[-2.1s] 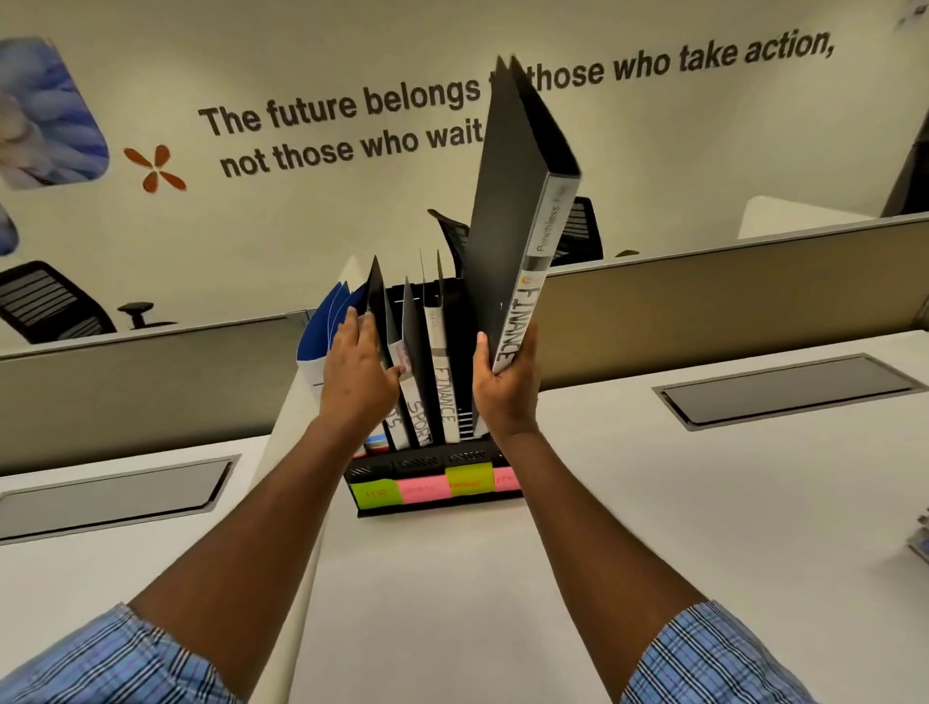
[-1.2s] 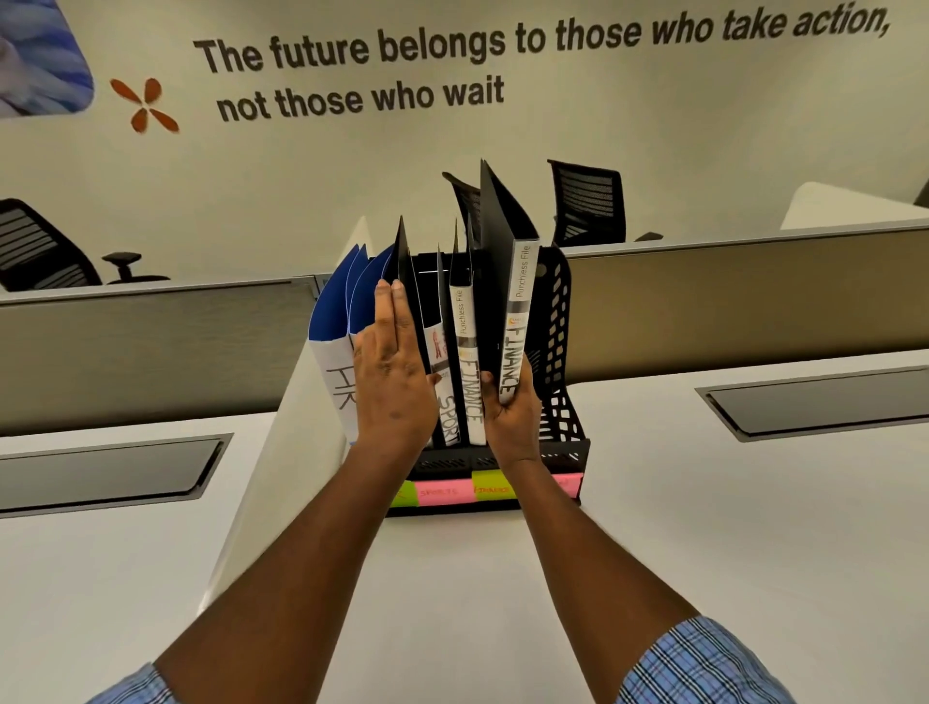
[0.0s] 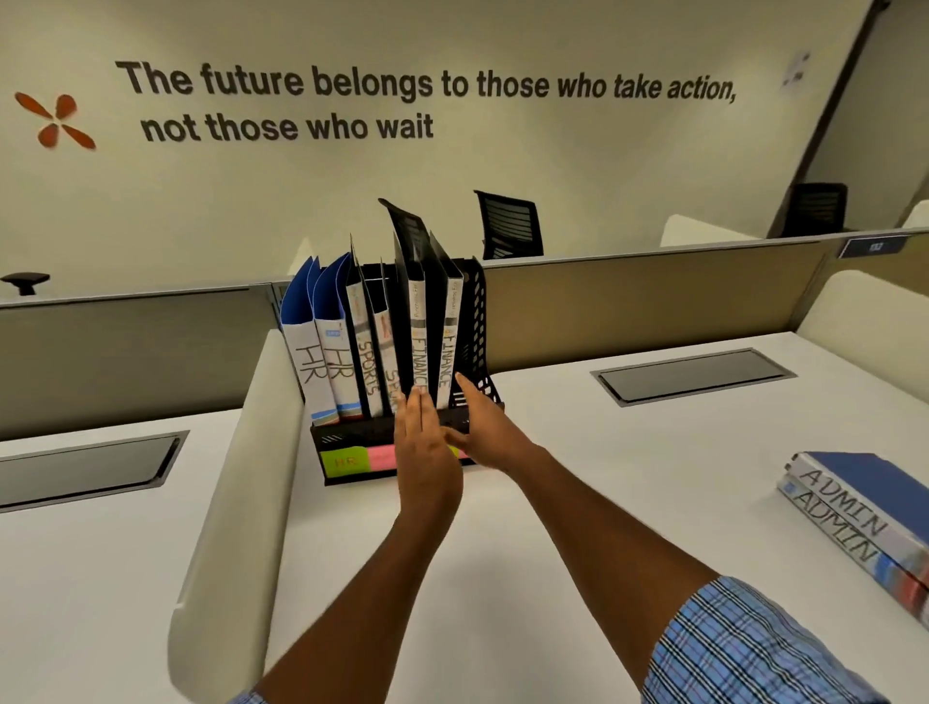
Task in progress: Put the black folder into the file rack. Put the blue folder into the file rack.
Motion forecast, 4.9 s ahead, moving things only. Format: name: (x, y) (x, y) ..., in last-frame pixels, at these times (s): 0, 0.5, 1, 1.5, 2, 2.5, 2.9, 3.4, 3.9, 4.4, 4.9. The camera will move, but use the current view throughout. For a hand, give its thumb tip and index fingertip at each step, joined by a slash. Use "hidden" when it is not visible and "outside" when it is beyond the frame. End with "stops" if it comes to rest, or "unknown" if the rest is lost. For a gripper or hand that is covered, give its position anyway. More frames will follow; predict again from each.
blue ADMIN folder: (868, 496) (868, 496) (868, 496) (868, 496) (861, 531) (835, 489) (739, 424) (609, 316) (530, 265) (450, 278) (415, 296)
left hand: (434, 438)/(425, 397) (507, 492)/(488, 484) (695, 559)/(661, 549) (885, 583)/(843, 581) (926, 578)/(863, 563) outside/(891, 538) (925, 456)/(855, 445) (749, 404)/(693, 366) (604, 286)/(559, 274) (462, 151)/(512, 207) (434, 165)/(460, 236)
right hand: (437, 438)/(455, 381) (510, 511)/(519, 453) (702, 580)/(695, 522) (906, 590)/(919, 541) outside outside outside (670, 443)/(699, 406) (535, 370)/(562, 332) (488, 358)/(506, 322) (470, 363)/(487, 327)

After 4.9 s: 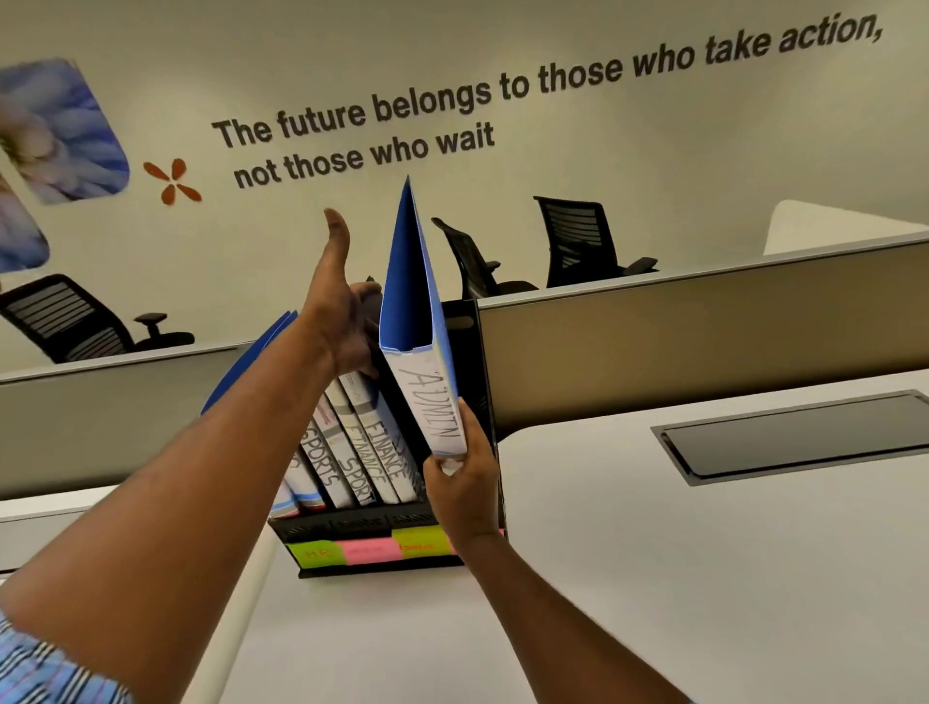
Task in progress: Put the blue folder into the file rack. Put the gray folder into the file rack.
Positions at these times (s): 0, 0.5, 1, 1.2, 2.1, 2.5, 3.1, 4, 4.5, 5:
blue ADMIN folder: (418, 341) (396, 362) (403, 367) (411, 378) (431, 402) (435, 407) (422, 351) (436, 400) stops
left hand: (334, 211)/(411, 290) (406, 302)/(400, 305) (380, 325)/(398, 302) (393, 333)/(406, 313) (407, 331)/(410, 338) (427, 351)/(424, 362) (477, 401)/(453, 353) outside/(585, 662) outside outside
right hand: (438, 452)/(463, 401) (429, 470)/(450, 420) (410, 474)/(437, 434) (415, 477)/(441, 442) (420, 477)/(456, 443) (430, 483)/(462, 464) (424, 489)/(471, 428) outside/(627, 653) outside outside

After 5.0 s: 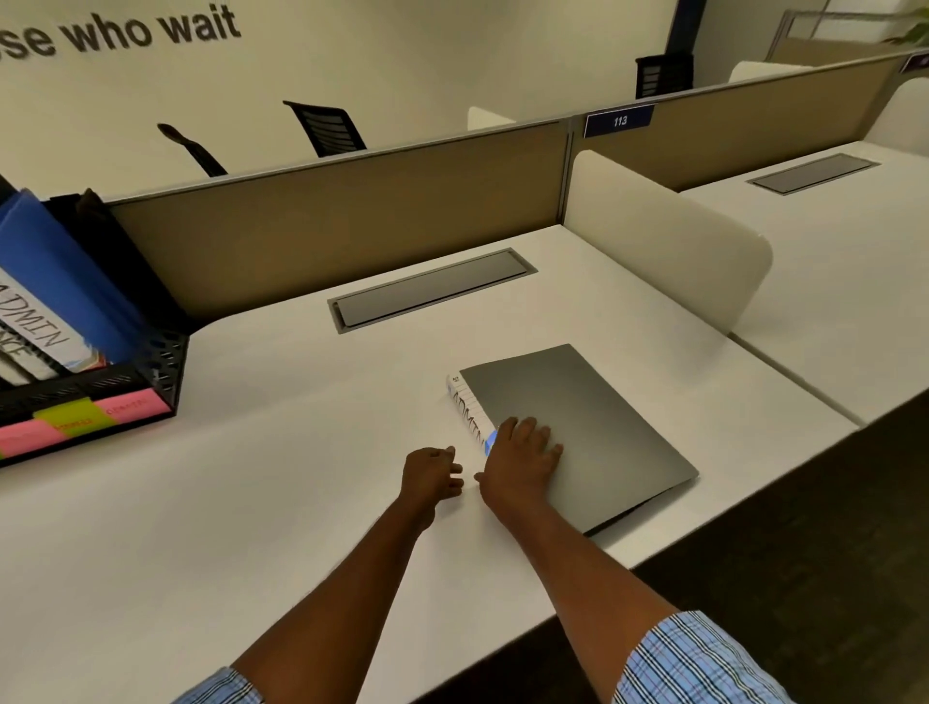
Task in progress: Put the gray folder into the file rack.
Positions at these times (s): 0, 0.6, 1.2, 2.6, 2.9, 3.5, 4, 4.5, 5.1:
gray ADMIN folder: (573, 433) (561, 430) (497, 377) (33, 250) outside outside outside outside (0, 231)
left hand: (451, 449)/(454, 459) (502, 408)/(505, 420) (463, 373)/(440, 372) outside outside outside outside outside outside
right hand: (483, 470)/(517, 418) (494, 461)/(513, 422) (448, 433)/(491, 368) (48, 379)/(82, 323) (18, 345)/(34, 288) outside outside/(53, 270) (60, 352)/(94, 317) (82, 354)/(76, 326)

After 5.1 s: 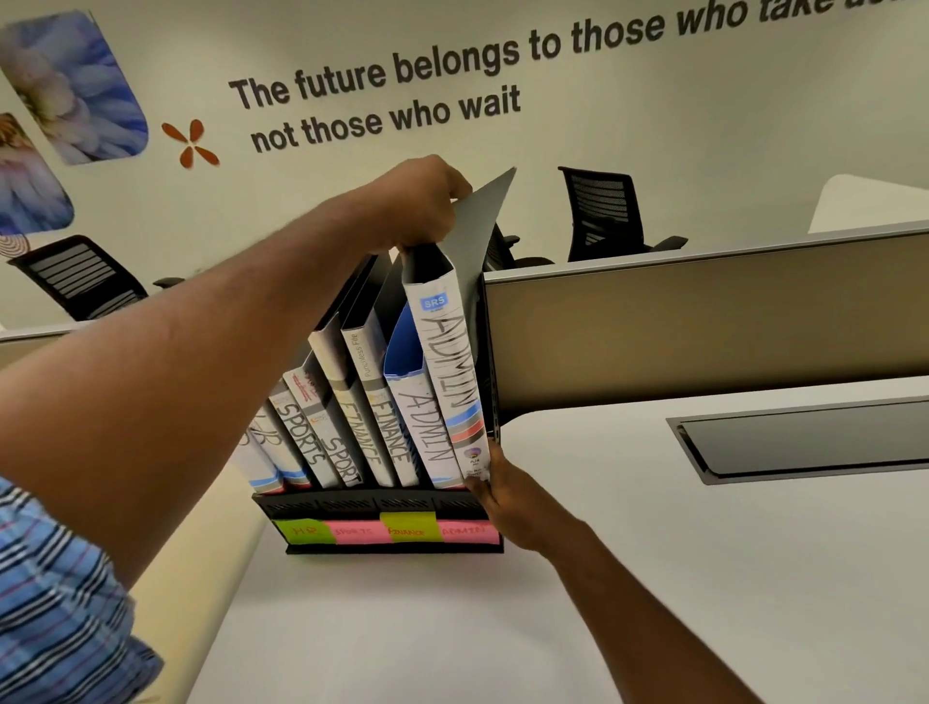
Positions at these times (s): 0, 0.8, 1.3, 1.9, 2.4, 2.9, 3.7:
gray ADMIN folder: (453, 334) (457, 358) (461, 382) stops
left hand: (429, 222)/(469, 205) (445, 260)/(448, 263) (446, 308)/(443, 307) (465, 293)/(449, 309) (418, 467)/(423, 432) (316, 502)/(273, 486) (316, 507)/(283, 490)
right hand: (461, 474)/(457, 435) (458, 460)/(471, 437) (451, 457)/(486, 427) (459, 458)/(480, 435) (465, 477)/(483, 446) (484, 489)/(484, 483) (493, 480)/(487, 490)

